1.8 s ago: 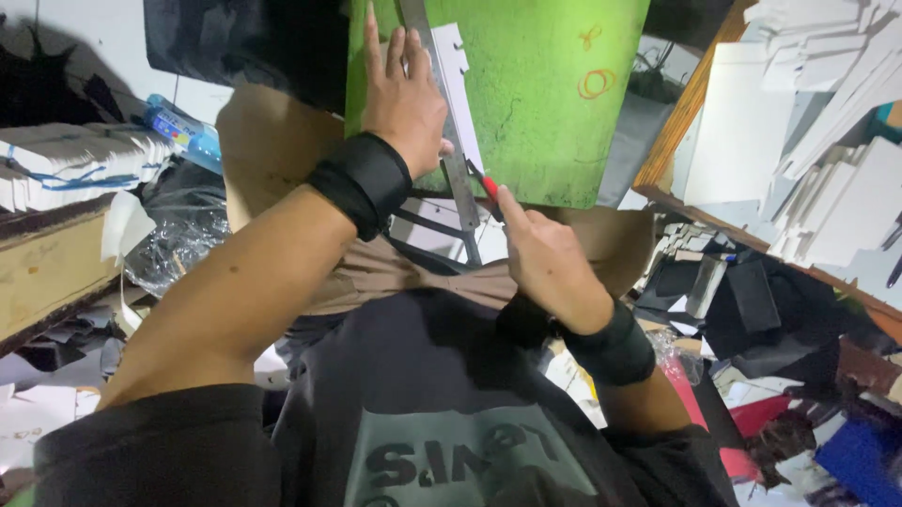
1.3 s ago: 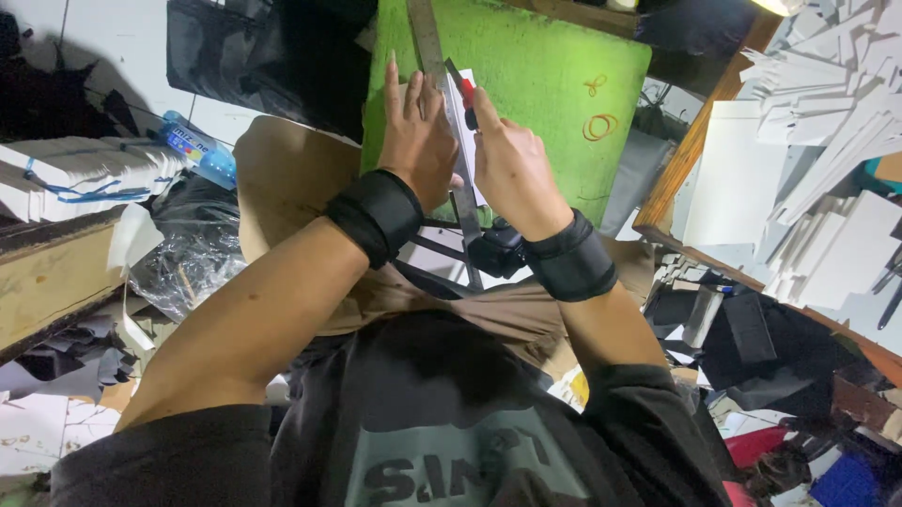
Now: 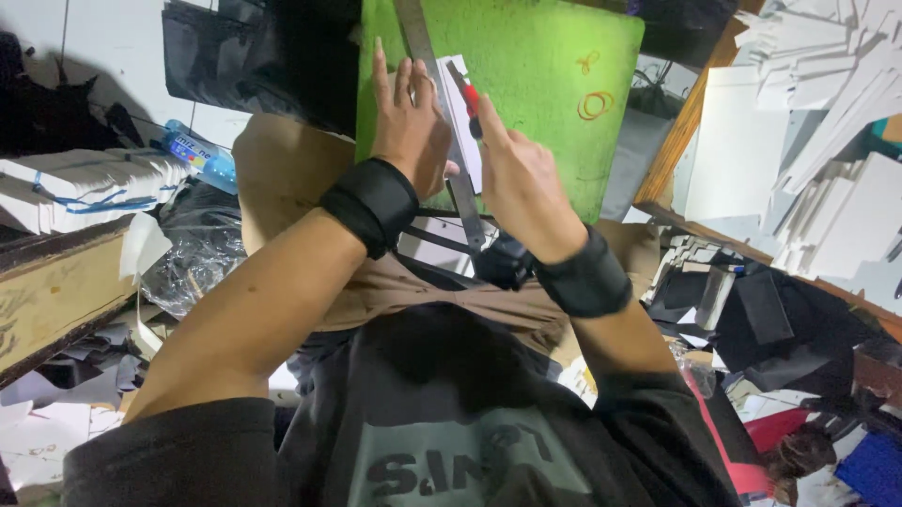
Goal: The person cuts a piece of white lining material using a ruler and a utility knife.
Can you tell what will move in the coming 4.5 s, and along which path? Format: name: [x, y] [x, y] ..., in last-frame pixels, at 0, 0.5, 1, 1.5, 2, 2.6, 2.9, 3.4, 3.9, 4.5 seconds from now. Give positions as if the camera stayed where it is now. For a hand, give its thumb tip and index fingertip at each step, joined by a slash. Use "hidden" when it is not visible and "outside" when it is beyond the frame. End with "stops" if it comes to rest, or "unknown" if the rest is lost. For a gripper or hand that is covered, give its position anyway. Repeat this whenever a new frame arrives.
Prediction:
red utility knife: [471, 101] [453, 86] [506, 216] [459, 44] [492, 92] [561, 189] [487, 43] [515, 68] [576, 233] [603, 309]
small stack of white lining sheets: [462, 127] [449, 105] [461, 113] [455, 119] [452, 101] [457, 117] [452, 101] [450, 96] [460, 113] [444, 127]
left hand: [446, 170]/[426, 77] [447, 161]/[434, 83] [447, 163]/[420, 84] [451, 166]/[434, 89] [448, 165]/[426, 90] [446, 165]/[420, 88] [448, 164]/[426, 94] [450, 167]/[427, 80] [454, 161]/[426, 68] [448, 141]/[417, 50]
right hand: [489, 158]/[488, 95] [477, 157]/[468, 96] [507, 259]/[496, 205] [477, 125]/[473, 64] [485, 177]/[475, 115] [519, 215]/[512, 161] [481, 132]/[472, 67] [484, 172]/[476, 110] [511, 249]/[508, 198] [494, 225]/[519, 160]

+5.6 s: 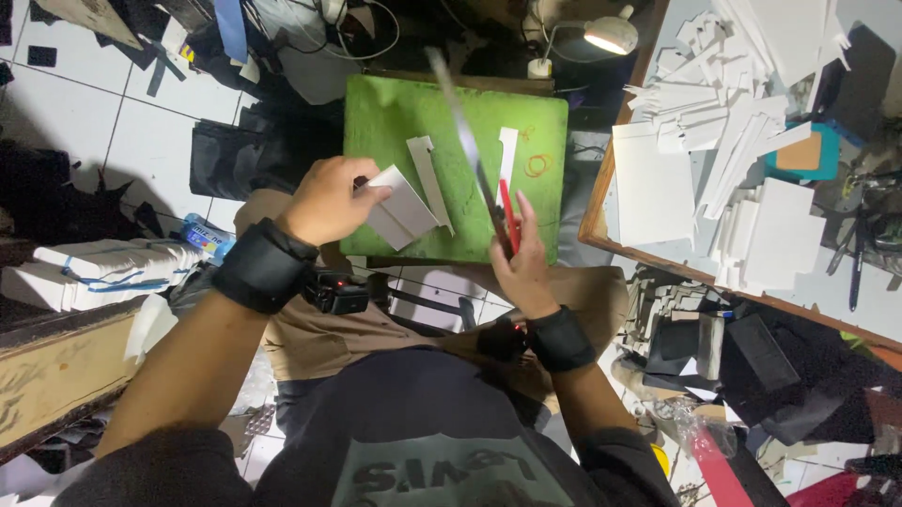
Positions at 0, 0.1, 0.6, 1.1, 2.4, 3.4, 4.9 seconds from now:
red utility knife: [507, 211] [508, 203] [465, 210] [469, 197] stops
small stack of white lining sheets: [399, 207] [400, 206] [398, 199] [391, 198] [373, 195] [389, 191] [427, 194]
notched white offcut strip: [507, 159] [507, 159] [507, 159] [507, 169] [429, 172] [433, 160] hidden
thin rubber band: [395, 218] [397, 217] [395, 213] [389, 211] [373, 207] [389, 203] [427, 209]
left hand: [390, 194]/[373, 191] [388, 189]/[372, 192] [381, 184]/[370, 184] [370, 184]/[363, 181] [353, 185]/[347, 185] [371, 180]/[364, 180] [405, 178]/[399, 174]
right hand: [496, 241]/[520, 191] [501, 235]/[520, 184] [486, 220]/[499, 198] [499, 200]/[518, 198] [439, 220]/[448, 201] [439, 214]/[445, 201] [611, 200]/[629, 172]

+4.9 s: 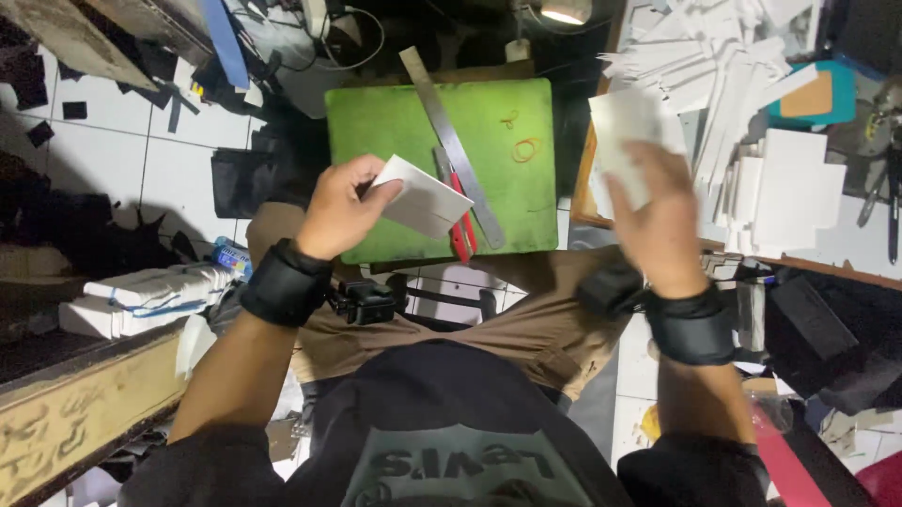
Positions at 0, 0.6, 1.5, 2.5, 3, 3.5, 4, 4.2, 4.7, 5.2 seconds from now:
small stack of white lining sheets: [421, 197] [416, 198] [425, 217] [425, 227] [433, 223] [442, 208] [440, 213] [439, 196] [427, 186] [442, 190]
thin rubber band: [423, 211] [423, 210] [425, 220] [425, 230] [435, 225] [447, 210] [477, 228] [447, 237] hidden hidden
left hand: [397, 183]/[392, 181] [393, 186]/[391, 188] [397, 241]/[404, 167] [394, 252]/[401, 190] [417, 258]/[432, 187] [434, 250]/[434, 181] [436, 258]/[435, 191] [440, 237]/[414, 173] [442, 207]/[427, 166] [427, 234]/[429, 153]
right hand: [609, 179]/[625, 146] [438, 257]/[459, 171] [458, 256]/[465, 177] [456, 264]/[461, 183] [448, 255]/[460, 176] [463, 229]/[458, 211] [503, 211]/[504, 216] [457, 251]/[455, 251] [428, 274]/[429, 269] [503, 200]/[504, 194]

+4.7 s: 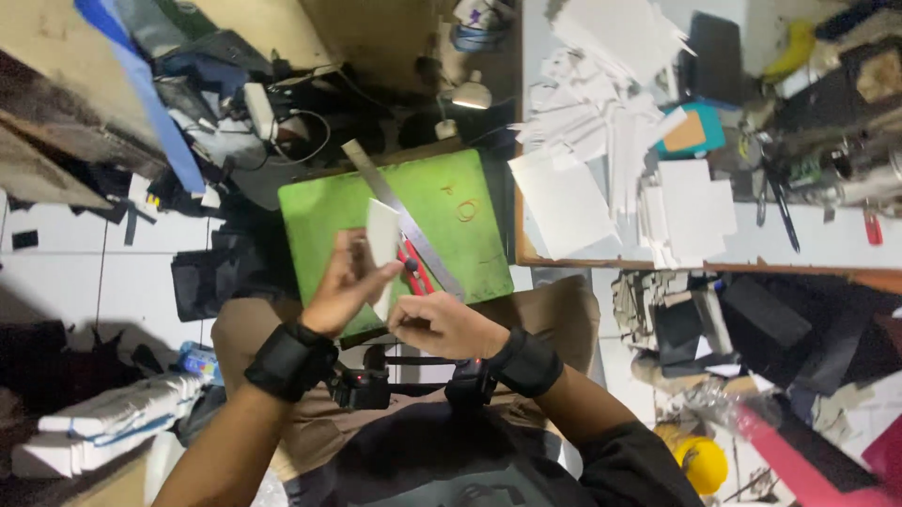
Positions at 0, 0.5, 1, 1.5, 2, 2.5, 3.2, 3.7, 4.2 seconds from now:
small stack of white lining sheets: [382, 256] [392, 258] [425, 286] [502, 272] [670, 203] [668, 193] [674, 186] [680, 177] [683, 174]
large stack of notched white lining sheets: [562, 201] [562, 201] [562, 201] [562, 201] [562, 201] [539, 194] [512, 217] [495, 213] [473, 213]
left hand: [398, 272]/[379, 239] [390, 298]/[376, 228] [421, 312]/[418, 259] [458, 309]/[469, 237] [496, 223]/[482, 170] [506, 194]/[490, 159] [470, 208]/[467, 204] [456, 211]/[453, 202] [431, 216]/[430, 206]
right hand: [398, 334]/[397, 329] [450, 253]/[450, 248] [443, 315]/[441, 264] [522, 301]/[536, 254] [689, 241]/[712, 181] [684, 235]/[705, 175] [692, 223]/[714, 174] [690, 219]/[727, 170] [691, 214]/[731, 176]

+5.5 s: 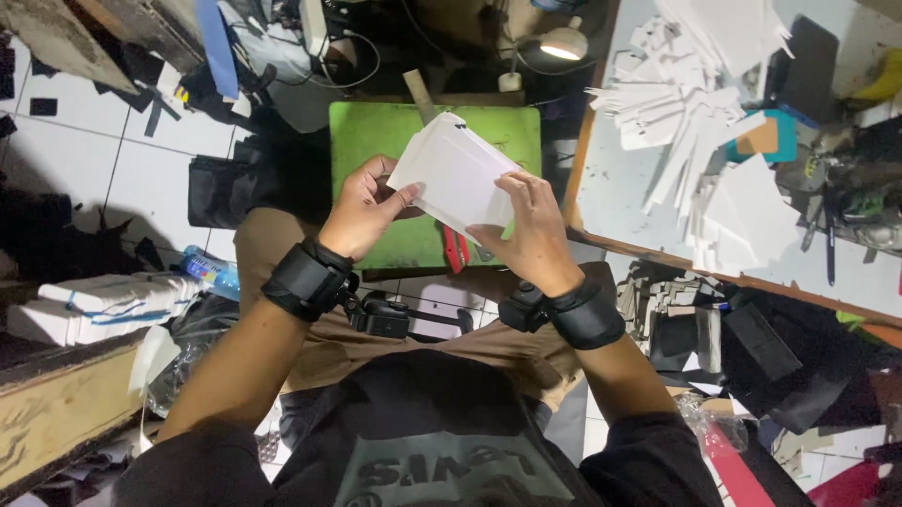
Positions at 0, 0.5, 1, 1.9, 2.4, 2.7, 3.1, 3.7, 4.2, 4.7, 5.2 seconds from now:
red utility knife: [452, 244] [452, 244] [452, 244] [452, 244] [452, 244] [452, 244] [452, 244] [452, 244] [452, 244] [452, 244] [446, 200]
large stack of notched white lining sheets: [454, 176] [436, 173] [401, 197] [402, 202] [397, 202] [398, 202] [397, 203] [402, 201] [422, 185] [443, 176] [401, 167]
left hand: [417, 187]/[413, 180] [389, 194]/[387, 189] [397, 201]/[375, 147] [395, 208]/[387, 195] [391, 209]/[381, 195] [388, 210]/[383, 199] [391, 210]/[385, 203] [390, 208]/[384, 199] [388, 195]/[374, 159] [403, 200]/[401, 196] [376, 189]/[373, 183]
right hand: [472, 230]/[500, 179] [473, 206]/[478, 187] [434, 196]/[423, 179] [433, 216]/[437, 180] [426, 215]/[432, 181] [424, 215]/[427, 188] [429, 214]/[429, 186] [433, 214]/[437, 179] [454, 197]/[457, 192] [477, 193]/[476, 192] [452, 240]/[462, 201]

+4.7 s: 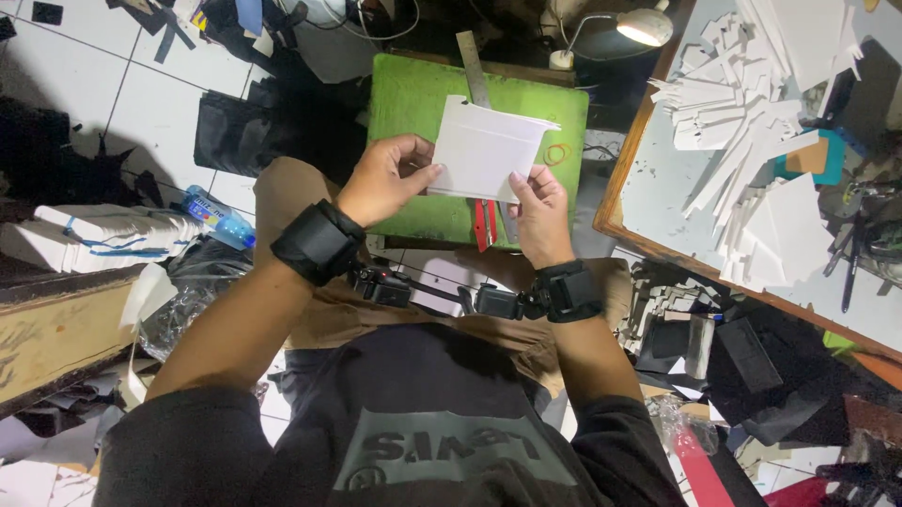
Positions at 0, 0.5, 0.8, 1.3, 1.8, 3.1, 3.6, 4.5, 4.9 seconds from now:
red utility knife: [485, 220] [485, 177] [505, 188] [537, 161] stops
large stack of notched white lining sheets: [486, 152] [454, 137] [453, 134] [483, 148] [479, 150] [476, 150] [445, 172] [444, 159] [447, 160]
left hand: [440, 171]/[436, 166] [420, 156]/[417, 149] [420, 155]/[420, 128] [466, 204]/[478, 183] [445, 139]/[434, 94] [430, 159]/[425, 130] [415, 182]/[415, 153] [423, 157]/[428, 140] [434, 163]/[437, 145]
right hand: [516, 174]/[514, 173] [476, 218]/[494, 180] [508, 217]/[524, 180] [511, 174]/[497, 176] [517, 185]/[505, 175] [518, 183]/[512, 170] [478, 206]/[483, 188] [466, 231]/[488, 176] [471, 206]/[502, 163]

